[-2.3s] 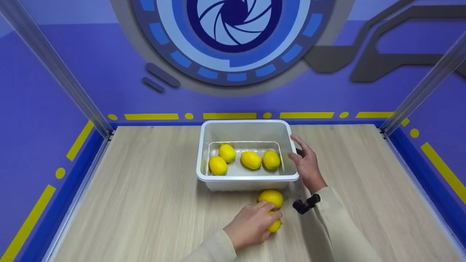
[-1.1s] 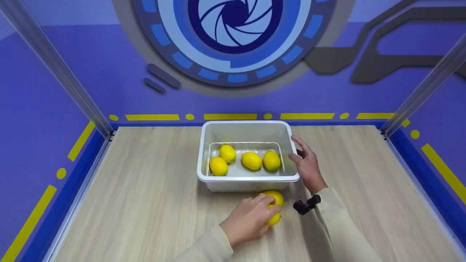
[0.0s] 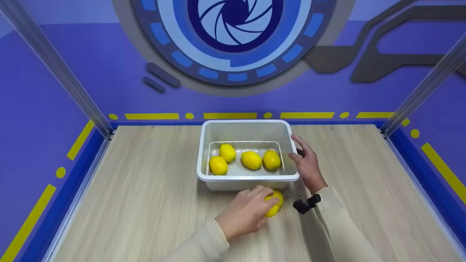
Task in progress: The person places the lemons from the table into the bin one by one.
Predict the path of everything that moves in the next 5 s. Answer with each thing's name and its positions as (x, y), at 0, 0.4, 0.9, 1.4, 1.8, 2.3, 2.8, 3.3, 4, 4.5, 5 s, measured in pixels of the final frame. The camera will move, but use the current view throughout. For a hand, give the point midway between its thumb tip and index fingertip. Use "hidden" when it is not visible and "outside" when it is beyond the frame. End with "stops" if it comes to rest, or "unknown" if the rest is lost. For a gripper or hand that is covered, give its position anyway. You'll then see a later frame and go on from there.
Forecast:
yellow lemon: (270, 207) (269, 204) (266, 198) (264, 194) (263, 191) (263, 189) (262, 185) (260, 180) (258, 173) (256, 169) (256, 167)
left hand: (275, 209) (272, 206) (271, 200) (269, 197) (269, 195) (268, 193) (267, 190) (265, 184) (263, 177) (263, 173) (264, 172)

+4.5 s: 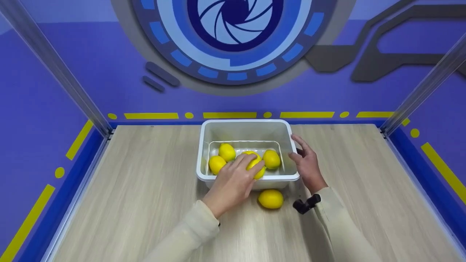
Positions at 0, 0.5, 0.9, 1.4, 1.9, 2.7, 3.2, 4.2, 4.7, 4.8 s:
yellow lemon: (256, 169) (256, 167) (255, 165) (254, 164) (253, 164) hidden hidden (238, 175) stops
left hand: (263, 173) (264, 172) (264, 170) (262, 169) (262, 169) (263, 172) (268, 178) (279, 198) (281, 203) (281, 203)

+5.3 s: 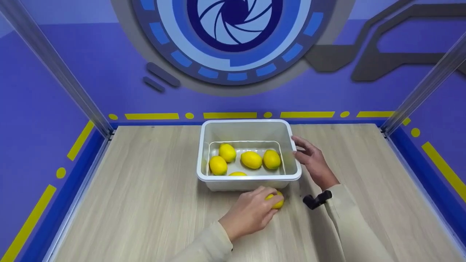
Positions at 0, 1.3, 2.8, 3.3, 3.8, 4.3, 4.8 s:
yellow lemon: (273, 199) (273, 200) (275, 200) (275, 207) stops

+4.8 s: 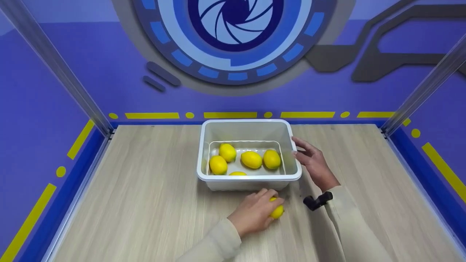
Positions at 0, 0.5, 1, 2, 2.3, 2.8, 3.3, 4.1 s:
yellow lemon: (275, 208) (276, 207) (279, 203) (281, 189) (278, 183) (273, 174) (271, 168) (274, 169)
left hand: (282, 212) (282, 211) (284, 207) (288, 193) (286, 188) (280, 179) (279, 172) (276, 172)

